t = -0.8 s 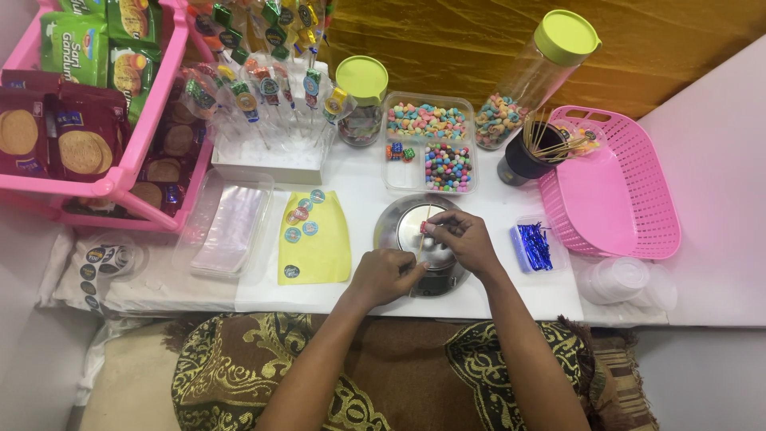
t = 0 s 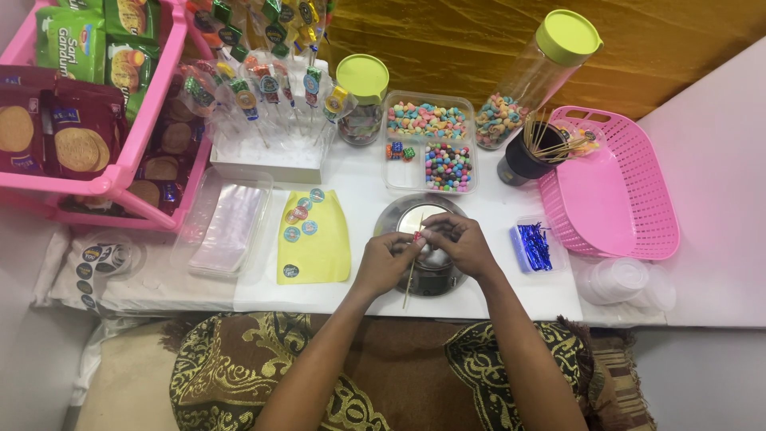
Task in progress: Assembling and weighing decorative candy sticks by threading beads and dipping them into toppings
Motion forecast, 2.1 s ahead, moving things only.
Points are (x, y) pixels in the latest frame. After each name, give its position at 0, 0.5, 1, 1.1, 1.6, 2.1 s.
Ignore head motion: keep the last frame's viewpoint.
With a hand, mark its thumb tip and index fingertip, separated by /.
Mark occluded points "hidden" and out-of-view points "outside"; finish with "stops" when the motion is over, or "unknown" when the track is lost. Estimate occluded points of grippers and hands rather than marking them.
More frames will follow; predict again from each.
right hand: (424, 234)/(423, 223) (427, 224)/(428, 213) (432, 220)/(428, 212) (425, 221)/(422, 212) (405, 166)/(403, 152) (395, 159)/(393, 148)

